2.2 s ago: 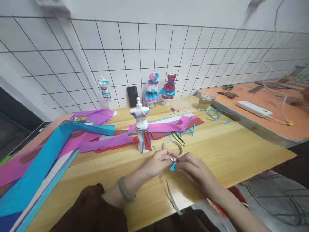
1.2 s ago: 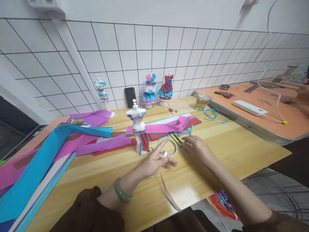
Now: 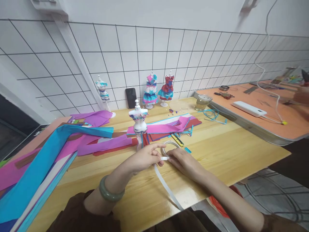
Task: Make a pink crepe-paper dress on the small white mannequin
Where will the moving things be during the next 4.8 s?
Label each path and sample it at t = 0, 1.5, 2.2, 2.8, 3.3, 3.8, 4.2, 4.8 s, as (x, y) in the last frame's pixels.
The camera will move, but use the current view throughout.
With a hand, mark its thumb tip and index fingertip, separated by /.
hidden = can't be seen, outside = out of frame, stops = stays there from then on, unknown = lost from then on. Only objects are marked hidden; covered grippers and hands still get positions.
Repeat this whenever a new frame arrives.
roll of white double-sided tape: (170, 150) (184, 149) (184, 154) (182, 162) (177, 160) (174, 142) (161, 125) (159, 122)
long white tape backing strip: (167, 187) (162, 197) (159, 200) (163, 206) (160, 203) (146, 193) (129, 174) (135, 163)
left hand: (163, 160)/(167, 148) (171, 160)/(167, 165) (170, 164)/(167, 169) (163, 168)/(162, 175) (157, 163)/(157, 169) (148, 148)/(150, 155) (135, 132)/(137, 139) (138, 126)/(137, 131)
right hand: (170, 159)/(167, 158) (184, 158)/(177, 145) (183, 149)/(185, 134) (190, 182)/(186, 173) (167, 165)/(164, 155) (174, 146)/(171, 147) (155, 124)/(161, 126) (155, 123)/(163, 126)

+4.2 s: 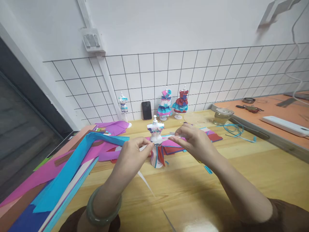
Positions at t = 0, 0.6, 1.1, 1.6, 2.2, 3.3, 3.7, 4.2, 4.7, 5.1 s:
small white mannequin with multicolored paper skirt: (156, 140) (156, 140) (156, 140) (156, 140) (156, 140) (160, 146) (163, 152) (164, 157) (161, 155) (163, 153)
roll of white double-sided tape: (177, 138) (174, 135) (174, 134) (174, 134) (174, 134) (173, 137) (172, 142) (172, 153) hidden hidden
long white tape backing strip: (147, 184) (153, 175) (156, 173) (157, 172) (161, 171) (163, 172) (167, 181) (167, 188) (154, 173) (153, 181)
left hand: (153, 143)/(154, 150) (155, 137)/(153, 143) (154, 137)/(153, 141) (154, 137)/(152, 141) (155, 137)/(153, 141) (158, 139)/(154, 143) (160, 142)/(153, 145) (162, 145)/(160, 146) (161, 143)/(163, 142) (157, 140)/(158, 143)
right hand: (171, 137)/(177, 140) (171, 136)/(179, 139) (170, 134)/(178, 138) (170, 134)/(177, 137) (170, 134)/(178, 136) (167, 136)/(176, 140) (166, 140)/(173, 144) (168, 145)/(168, 149) (167, 148)/(163, 145) (165, 142)/(161, 141)

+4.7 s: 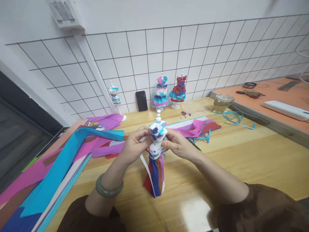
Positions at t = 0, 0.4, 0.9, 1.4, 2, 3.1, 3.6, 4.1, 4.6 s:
small white mannequin with multicolored paper skirt: (155, 150) (157, 148) (158, 144) (159, 143) (163, 140) (156, 140) (152, 135) (155, 138) (156, 142)
long white tape backing strip: (147, 171) (146, 180) (161, 186) (160, 188) (173, 186) (174, 160) (174, 171) (174, 172) (172, 190)
left hand: (155, 137)/(158, 136) (150, 134)/(152, 137) (163, 145)/(164, 150) (163, 144)/(156, 148) (154, 137)/(148, 135) (157, 138)/(155, 133) (153, 137)/(152, 132) (155, 139)/(154, 133) (157, 141)/(158, 135)
right hand: (161, 143)/(157, 139) (159, 137)/(155, 135) (161, 130)/(164, 135) (159, 134)/(160, 135) (166, 128)/(167, 131) (167, 130)/(168, 133) (167, 130)/(168, 133) (166, 128)/(166, 131) (164, 130)/(165, 133)

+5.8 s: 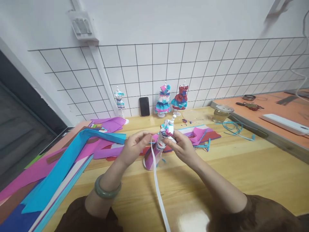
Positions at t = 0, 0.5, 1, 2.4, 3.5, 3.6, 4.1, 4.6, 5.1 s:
small white mannequin with multicolored paper skirt: (160, 143) (161, 140) (159, 139) (152, 140) (156, 144) (156, 143) (156, 139) (152, 141) (147, 141)
long white tape backing strip: (157, 187) (165, 190) (166, 186) (160, 190) (161, 191) (161, 191) (160, 190) (169, 190) (172, 193)
left hand: (153, 136)/(156, 135) (161, 150)/(158, 160) (154, 141)/(154, 139) (156, 142)/(154, 131) (156, 143)/(155, 134) (156, 142)/(157, 135) (157, 144)/(160, 148) (156, 142)/(153, 131) (153, 141)/(153, 136)
right hand: (163, 140)/(161, 135) (163, 140)/(162, 137) (164, 138)/(159, 136) (164, 137)/(163, 138) (162, 137)/(166, 145) (162, 138)/(165, 145) (161, 140)/(163, 147) (161, 140)/(160, 144) (160, 141)/(156, 143)

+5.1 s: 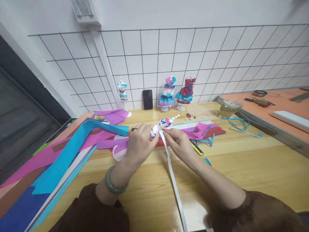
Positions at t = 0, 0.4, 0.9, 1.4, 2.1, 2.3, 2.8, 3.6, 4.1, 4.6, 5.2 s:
small white mannequin with multicolored paper skirt: (151, 133) (151, 133) (154, 132) (154, 133) (155, 133) (155, 133) (155, 133) (147, 130) (149, 131) (134, 131) (134, 133)
roll of white double-sided tape: hidden hidden (168, 147) (166, 149) (166, 151) (166, 152) (166, 152) (161, 144) (163, 148) (148, 150) (166, 149)
long white tape backing strip: (174, 184) (170, 188) (170, 192) (170, 195) (173, 194) (173, 194) (173, 195) (171, 191) (169, 192) (162, 190) (161, 204)
yellow and black utility knife: (197, 149) (197, 149) (197, 149) (197, 149) (201, 147) (202, 147) (205, 146) (213, 143) hidden hidden hidden
long pink crepe-paper strip: (193, 132) (193, 132) (193, 132) (193, 132) (193, 132) (187, 137) (186, 139) (179, 136) (183, 141) (177, 139) (182, 138)
tangle of thin blue and pink paper strips: (208, 140) (208, 140) (208, 140) (208, 140) (208, 140) (210, 141) (199, 147) (198, 142) (199, 151) (194, 149) (195, 151)
left hand: (156, 133)/(156, 128) (156, 133)/(156, 128) (158, 136)/(161, 131) (158, 136)/(161, 130) (158, 136)/(162, 130) (158, 136)/(161, 130) (158, 136)/(161, 130) (154, 131)/(154, 125) (154, 132)/(146, 123) (139, 136)/(122, 119) (163, 153)/(157, 135)
right hand: (164, 134)/(159, 136) (165, 138)/(158, 134) (168, 139)/(165, 140) (164, 146)/(164, 152) (195, 147)/(192, 147) (198, 147)/(191, 143) (207, 142)/(200, 145) (209, 138)/(203, 135) (205, 145)/(200, 143) (197, 142)/(192, 140) (199, 143)/(193, 141)

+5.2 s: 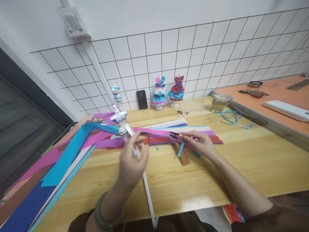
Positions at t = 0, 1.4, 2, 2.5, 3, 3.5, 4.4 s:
yellow and black utility knife: hidden (216, 134) (245, 149) (245, 149) (245, 149) (245, 149) hidden
long pink crepe-paper strip: (167, 133) (177, 140) stops
tangle of thin blue and pink paper strips: (178, 144) (204, 152) (192, 157) (199, 165) (208, 164) (226, 181) (229, 188)
brown crepe-paper strip: (183, 157) (172, 159) (174, 160) (171, 165) (183, 166) (180, 160) (187, 186)
left hand: (146, 146)/(140, 130) (162, 139)/(159, 139) (165, 142)/(162, 138) (167, 143)/(165, 138) (169, 149)/(170, 141) (165, 151)/(172, 144) (197, 139)/(213, 143)
right hand: (184, 137)/(180, 135) (216, 134)/(214, 131) (201, 144)/(197, 140) (173, 145)/(173, 149) (205, 154)/(205, 160) (213, 170)/(213, 176) (190, 144)/(190, 135)

